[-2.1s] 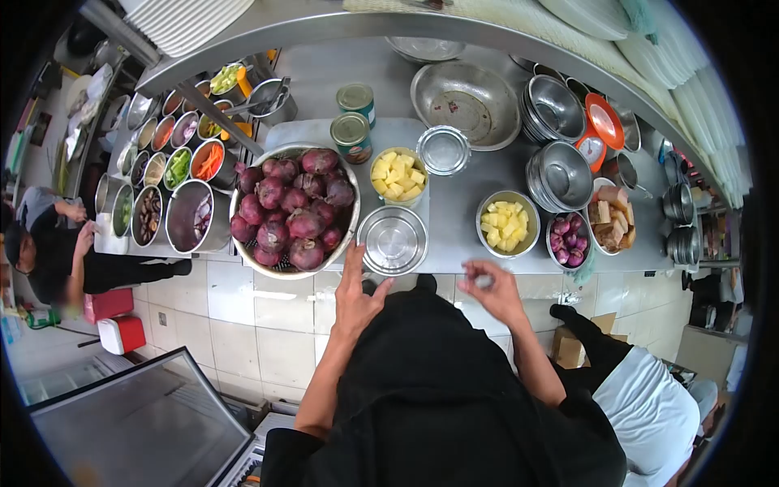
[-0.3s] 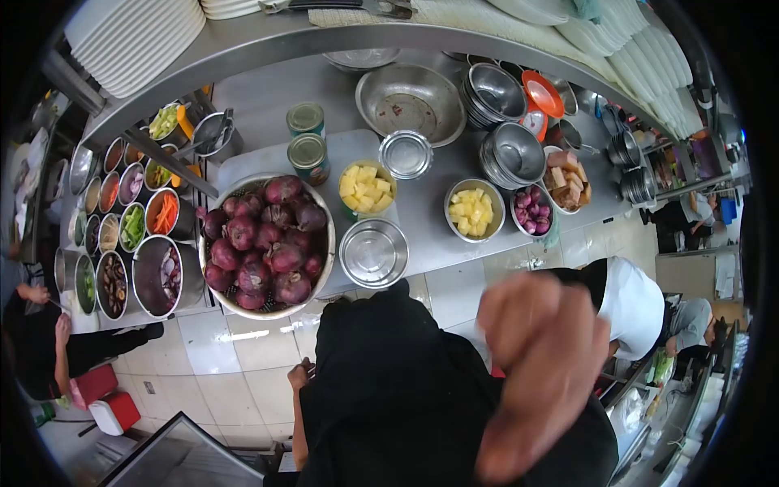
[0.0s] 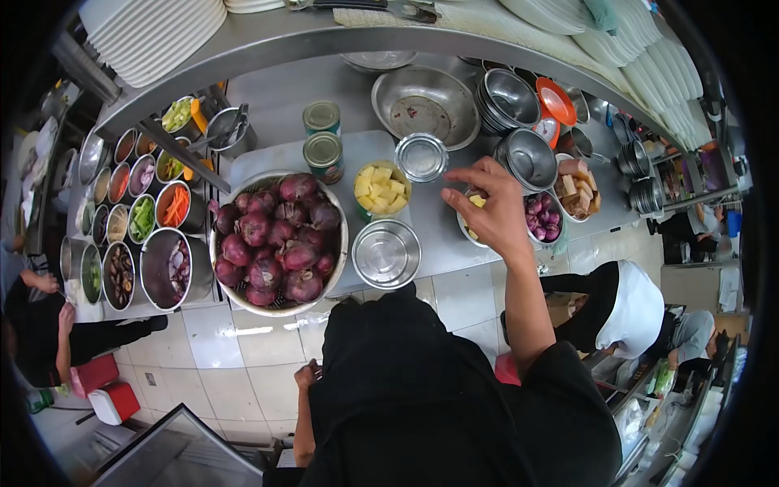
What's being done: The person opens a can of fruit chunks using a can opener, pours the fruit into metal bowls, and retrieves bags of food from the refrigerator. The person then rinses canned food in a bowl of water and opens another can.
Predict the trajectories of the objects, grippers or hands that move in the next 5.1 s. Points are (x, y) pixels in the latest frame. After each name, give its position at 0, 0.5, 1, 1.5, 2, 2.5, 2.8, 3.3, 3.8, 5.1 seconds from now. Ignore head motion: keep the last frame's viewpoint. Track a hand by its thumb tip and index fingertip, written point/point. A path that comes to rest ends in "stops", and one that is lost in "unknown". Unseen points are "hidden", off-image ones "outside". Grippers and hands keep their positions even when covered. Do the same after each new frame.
large green pineapple can: (382, 191) (382, 191) (382, 191) (380, 192) (387, 169) (419, 206) (426, 218) (425, 222) (423, 229) (430, 217)
left hand: (318, 364)/(316, 362) (324, 364)/(322, 365) (334, 334)/(327, 328) (391, 219)/(363, 163) (423, 183)/(393, 139) (424, 264)/(378, 240) (393, 310)/(353, 299) (411, 283)/(345, 264) (403, 278)/(346, 257) (397, 289)/(344, 268)
right hand: (447, 195)/(450, 175) (404, 182)/(403, 179) (393, 182)/(391, 176) (432, 208)/(437, 200) (409, 205)/(418, 150) (452, 227)/(439, 177) (457, 237)/(429, 191) (451, 254)/(414, 210) (436, 264)/(413, 215) (431, 257)/(433, 224)

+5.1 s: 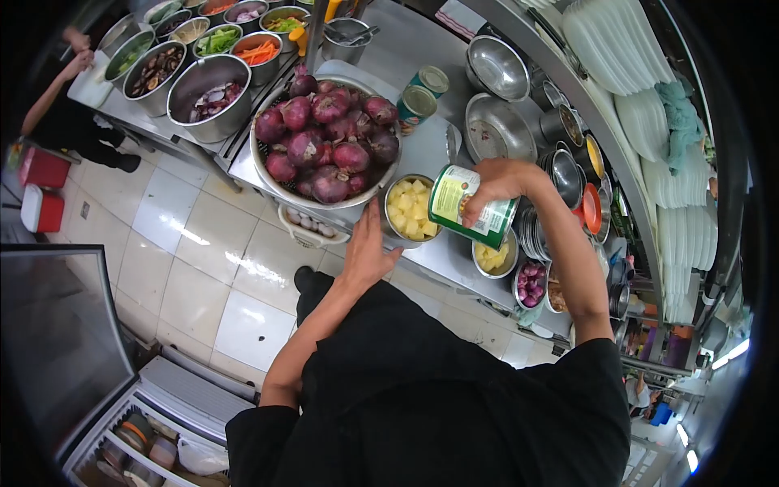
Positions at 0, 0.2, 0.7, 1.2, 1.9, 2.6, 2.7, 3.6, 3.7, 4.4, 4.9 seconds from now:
large green pineapple can: (471, 207) (491, 210) (492, 228) (488, 230) (420, 280) (319, 259) (316, 256) (286, 252) (291, 247) (299, 249) (292, 257)
pineapple chunk: hidden hidden hidden hidden hidden hidden hidden (480, 261) (549, 380) hidden hidden
left hand: (400, 250)/(371, 199) (392, 258)/(364, 211) (481, 286)/(452, 205) (498, 267)/(469, 198) (427, 304)/(379, 254) (348, 291)/(302, 242) (344, 291)/(296, 239) (310, 282)/(268, 230) (314, 278)/(275, 224) (316, 281)/(284, 226) (310, 287)/(278, 233)
right hand: (472, 226)/(477, 210) (500, 240)/(482, 200) (491, 279)/(490, 209) (561, 252)/(526, 180) (441, 298)/(428, 256) (451, 210)/(448, 196) (449, 205)/(444, 191) (496, 279)/(492, 228) (559, 387)/(538, 320) (483, 274)/(480, 284) (474, 259)/(489, 259)

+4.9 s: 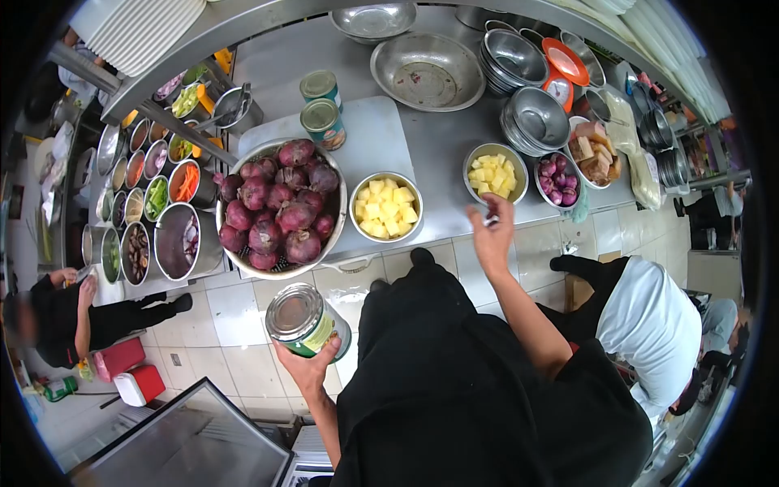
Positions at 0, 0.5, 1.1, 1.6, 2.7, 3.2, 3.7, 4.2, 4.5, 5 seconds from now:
large green pineapple can: (308, 324) (307, 332) (319, 341) (332, 327) (339, 305) (353, 309) (512, 220) (492, 182) (484, 178) (463, 166)
steel bowl of pineapple chunks: (495, 175) (495, 175) (495, 175) (495, 175) (470, 168) (389, 195) (389, 195) (388, 196) (387, 199) (377, 286)
pineapple chunk: hidden hidden (409, 211) (399, 145) (388, 146) stops
left hand: (334, 339)/(288, 313) (334, 345)/(285, 321) (346, 346)/(296, 334) (364, 333)/(309, 321) (371, 313)/(317, 299) (401, 320)/(326, 305) (520, 257)/(471, 204) (367, 233)/(369, 233) (372, 232)/(375, 234) (370, 315)/(375, 311)
right hand: (474, 208)/(489, 197) (410, 222)/(418, 212) (415, 221)/(418, 204) (400, 160)/(406, 147) (498, 181)/(490, 182) (432, 187)/(433, 161) (534, 242)/(498, 166) (505, 191)/(485, 137) (494, 183)/(474, 134) (468, 175)/(456, 128)

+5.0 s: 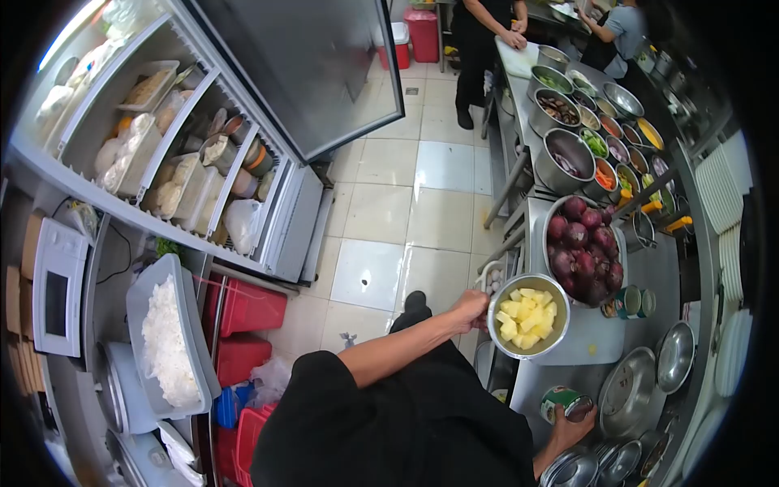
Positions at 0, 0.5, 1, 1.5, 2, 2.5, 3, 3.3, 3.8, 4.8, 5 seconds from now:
steel bowl of pineapple chunks: (528, 315) (395, 219) (304, 203) (287, 185) (267, 163) (246, 173) (227, 183) (227, 183) (227, 169) (162, 86) (156, 87)
clear plastic bags of minced filling: hidden (172, 110) (172, 110) (172, 110) (172, 110) (163, 116) (162, 121) (156, 110) (118, 111) (142, 78) (148, 67)
left hand: (491, 301)/(494, 307) (368, 234)/(377, 233) (291, 226)/(300, 224) (277, 214)/(284, 209) (260, 189)/(266, 185) (242, 199)/(247, 196) (224, 207)/(228, 205) (226, 205)/(228, 203) (225, 191)/(228, 189) (154, 112)/(159, 110) (154, 115)/(159, 112)
right hand: (560, 409)/(596, 404) (573, 302)/(611, 303) (398, 251)/(420, 250) (388, 194)/(399, 190) (317, 122)/(320, 110) (176, 112)/(162, 104) (169, 112)/(159, 111) (164, 100)/(152, 99) (119, 102)/(108, 103) (139, 68)/(140, 68) (147, 58)/(142, 56)

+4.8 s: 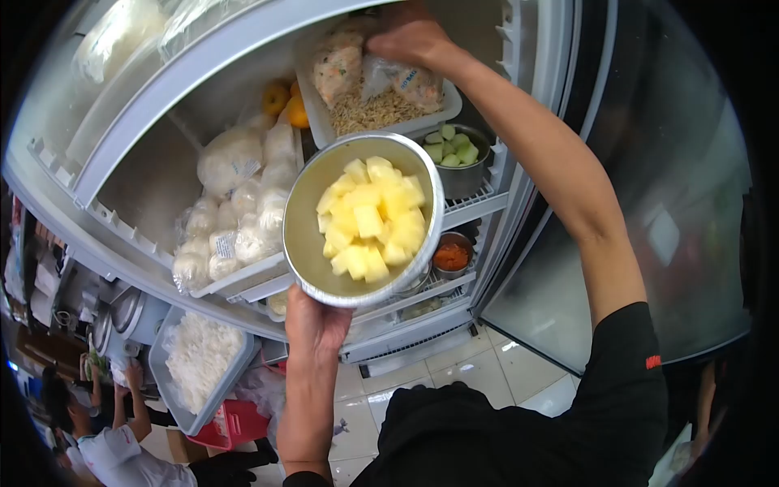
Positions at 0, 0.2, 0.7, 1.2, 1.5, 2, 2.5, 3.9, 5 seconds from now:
straight-sided steel pot: hidden (393, 235) (374, 215) (348, 208) stops
steel bowl of pineapple chunks: (363, 219) (355, 178) (336, 166) (417, 190) (410, 179) (380, 341) (369, 354) (336, 165) (337, 166)
clear plastic bags of minced filling: (368, 71) (393, 59) (413, 65) (419, 88) (427, 90) (441, 154) (430, 181) (433, 116) (584, 271)
left hand: (310, 258)/(331, 238) (320, 232)/(335, 229) (321, 213)/(332, 209) (374, 215)/(412, 196) (434, 211)/(432, 190) (369, 382)/(370, 359) (346, 393)/(351, 366) (333, 186)/(352, 180) (469, 172)/(459, 125)
right hand: (371, 45)/(380, 37) (404, 35)/(400, 17) (423, 40)/(418, 15) (429, 72)/(422, 48) (434, 66)/(429, 43) (443, 128)/(427, 99) (425, 173)/(404, 161) (413, 94)/(398, 90) (616, 255)/(595, 221)

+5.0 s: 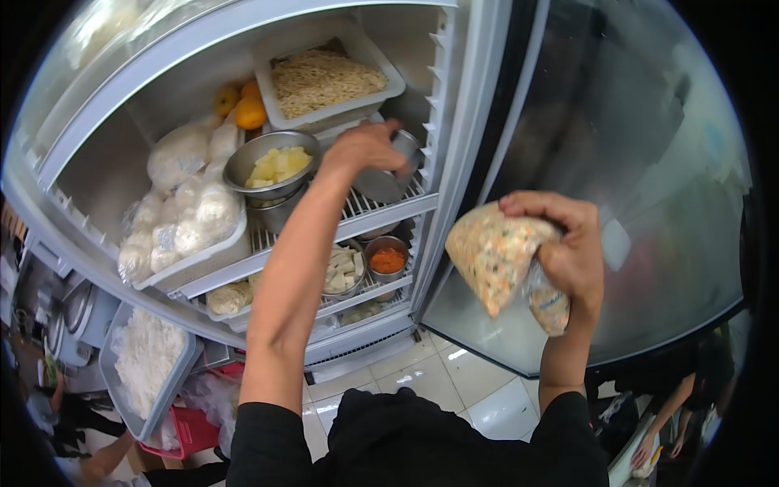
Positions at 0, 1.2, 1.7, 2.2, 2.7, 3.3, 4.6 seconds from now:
clear plastic bags of minced filling: (506, 259) (434, 328) (342, 365) (311, 393) (304, 395) (305, 400) hidden
steel cup of green vegetable pieces: (387, 168) (348, 180) stops
loose green vegetable pieces: hidden (422, 163) (388, 149) (415, 180) (409, 193) (399, 190) hidden
left hand: (396, 171)/(392, 128) (378, 307)/(381, 287) (300, 358)/(332, 333) (271, 392)/(294, 366) (265, 398)/(286, 373) (266, 402)/(285, 380) unknown
right hand: (539, 242)/(513, 208) (453, 322)/(441, 297) (402, 188)/(396, 169) (378, 167)/(376, 145) (387, 176)/(379, 154) (382, 137)/(381, 128) (383, 193)/(385, 172)

